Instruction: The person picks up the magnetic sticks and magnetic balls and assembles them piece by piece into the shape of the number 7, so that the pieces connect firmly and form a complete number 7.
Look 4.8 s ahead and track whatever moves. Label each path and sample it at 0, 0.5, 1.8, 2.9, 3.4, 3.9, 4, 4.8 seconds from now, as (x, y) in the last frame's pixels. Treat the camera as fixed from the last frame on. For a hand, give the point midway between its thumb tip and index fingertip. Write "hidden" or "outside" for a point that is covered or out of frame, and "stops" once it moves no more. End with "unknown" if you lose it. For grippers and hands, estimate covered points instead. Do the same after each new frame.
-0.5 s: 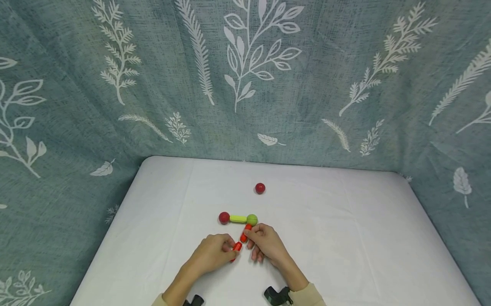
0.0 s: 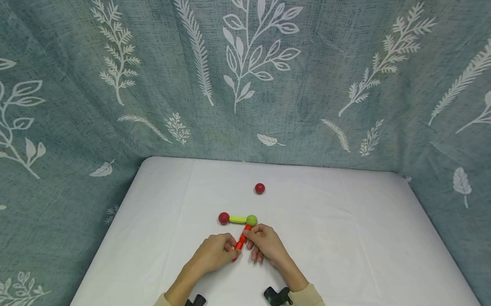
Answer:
red magnetic ball: (259, 189) (259, 189) (259, 188) (234, 229) (225, 260) (227, 265) stops
left hand: (244, 247) (244, 243) (267, 187) (245, 227) (235, 257) (237, 263) (237, 263) (233, 229)

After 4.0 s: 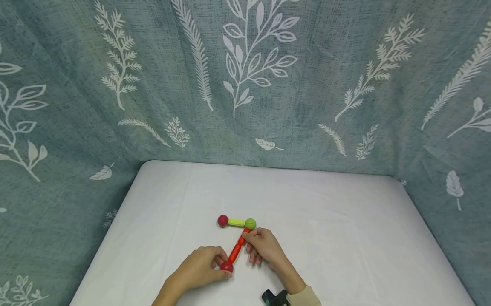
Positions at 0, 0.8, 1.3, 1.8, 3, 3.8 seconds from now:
red magnetic stick: (235, 253) (235, 253) (235, 253) (237, 254) (268, 220) (269, 220)
red magnetic ball: (226, 268) (226, 268) (226, 268) (229, 269) (263, 233) (264, 233)
red magnetic ball: (222, 221) (222, 221) (222, 221) (225, 221) (254, 194) (254, 194)
red magnetic stick: (243, 236) (243, 236) (243, 237) (246, 237) (274, 207) (274, 207)
yellow-green magnetic stick: (237, 223) (237, 223) (237, 223) (239, 223) (266, 196) (267, 195)
green magnetic ball: (250, 224) (250, 224) (250, 224) (253, 224) (278, 196) (279, 196)
left hand: (236, 266) (231, 232) (232, 218) (235, 218) (261, 192) unknown
right hand: (250, 234) (249, 234) (250, 234) (252, 234) (279, 206) unknown

